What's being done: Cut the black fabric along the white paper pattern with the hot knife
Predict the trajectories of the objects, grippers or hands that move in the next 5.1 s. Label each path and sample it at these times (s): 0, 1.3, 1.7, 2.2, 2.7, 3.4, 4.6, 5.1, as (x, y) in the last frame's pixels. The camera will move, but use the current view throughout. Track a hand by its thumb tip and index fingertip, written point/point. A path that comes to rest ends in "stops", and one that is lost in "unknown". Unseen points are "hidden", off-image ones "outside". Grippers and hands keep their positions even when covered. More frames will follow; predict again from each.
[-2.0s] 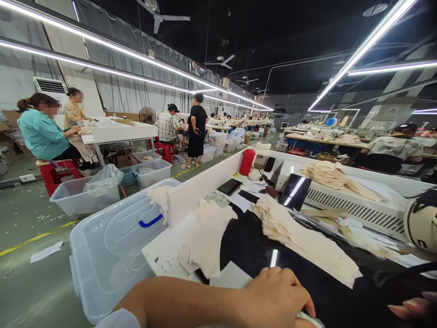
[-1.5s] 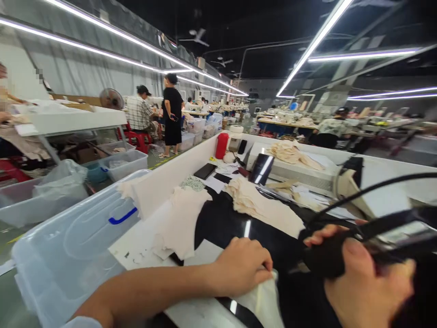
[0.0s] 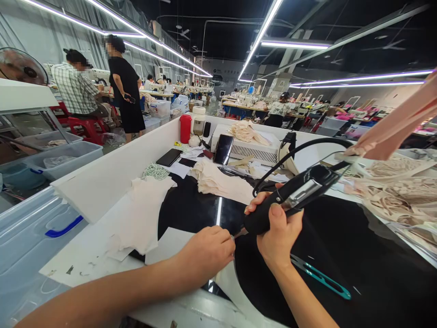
left hand: (232, 258)/(226, 256) (222, 252)/(231, 253) (223, 253)/(230, 254) (223, 256)/(232, 250) stops

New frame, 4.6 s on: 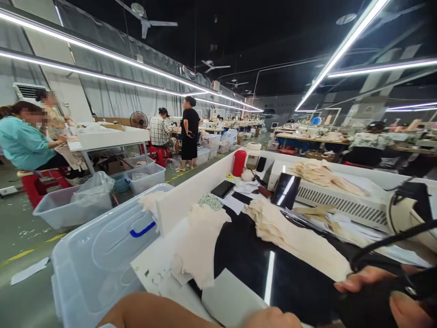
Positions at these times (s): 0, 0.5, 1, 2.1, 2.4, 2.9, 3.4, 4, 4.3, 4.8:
white paper pattern on fabric piece: hidden hidden (259, 306) (247, 296) (248, 294) (247, 292) (247, 293) (261, 310) (264, 311) (264, 314)

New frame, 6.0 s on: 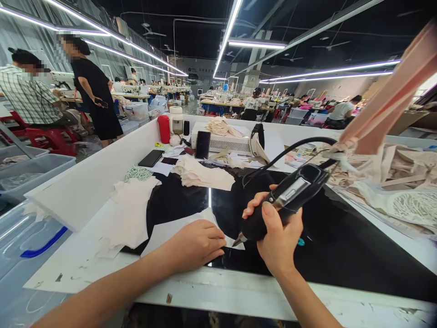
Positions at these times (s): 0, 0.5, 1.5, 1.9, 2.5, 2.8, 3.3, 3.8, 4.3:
black electric hot knife: (285, 198) (294, 198) (278, 182) (271, 181) (261, 182) (260, 183) (259, 189) (260, 191) (262, 193)
white paper pattern on fabric piece: (189, 233) (189, 233) (201, 236) (199, 248) (195, 250) stops
left hand: (225, 252)/(227, 249) (225, 253)/(227, 249) (206, 240)/(203, 248) (215, 244)/(223, 229) (212, 253)/(219, 234) (213, 254)/(217, 237) (214, 254)/(217, 238) (213, 252)/(217, 238) (213, 251)/(219, 235)
right hand: (261, 200)/(273, 190) (267, 198)/(280, 190) (259, 183)/(267, 185) (254, 185)/(261, 185) (243, 185)/(251, 184) (241, 188)/(249, 187) (240, 193)/(248, 191) (242, 193)/(251, 188) (241, 197)/(248, 195)

